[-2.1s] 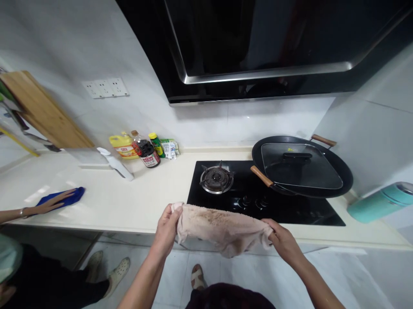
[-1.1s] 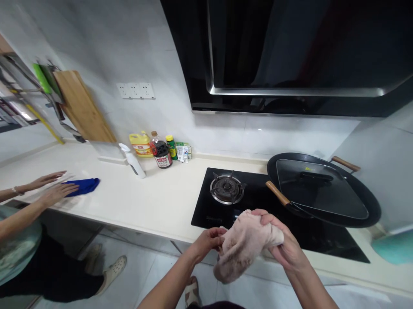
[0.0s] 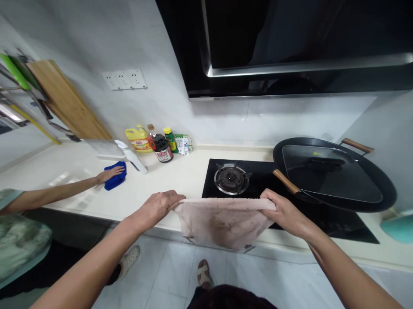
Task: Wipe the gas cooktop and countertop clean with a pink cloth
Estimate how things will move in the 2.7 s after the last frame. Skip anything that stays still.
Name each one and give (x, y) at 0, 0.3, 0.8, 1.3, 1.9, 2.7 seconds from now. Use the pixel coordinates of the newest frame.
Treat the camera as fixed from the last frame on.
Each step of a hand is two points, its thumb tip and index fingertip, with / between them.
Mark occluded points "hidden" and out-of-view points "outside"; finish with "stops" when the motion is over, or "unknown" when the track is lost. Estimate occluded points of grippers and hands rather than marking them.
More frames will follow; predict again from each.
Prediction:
pink cloth: (224, 221) (218, 218) (208, 203) (208, 218) (207, 220) hidden
left hand: (179, 201)/(185, 201) (178, 203)/(177, 209) (178, 172)/(181, 176) (177, 224)/(179, 223) (187, 206)/(183, 209) unknown
right hand: (261, 209)/(264, 209) (251, 217)/(258, 214) (238, 181)/(240, 180) (232, 239)/(231, 238) (229, 218)/(231, 219) (252, 228)/(254, 227)

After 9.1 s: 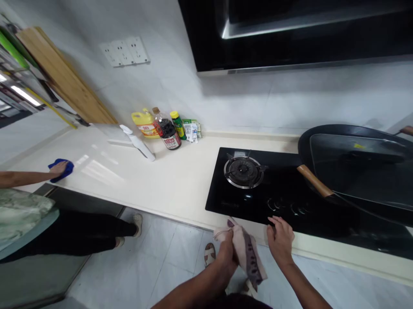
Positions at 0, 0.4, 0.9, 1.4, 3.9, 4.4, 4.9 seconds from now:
pink cloth: hidden (215, 211) (217, 200) (218, 201) (274, 182) (268, 160) (261, 154)
right hand: (270, 226)/(268, 219) (302, 243)/(297, 237) (251, 220)/(245, 215) (215, 205)/(219, 195) (274, 176)/(278, 169) (264, 152)/(267, 148) (256, 155)/(262, 148)

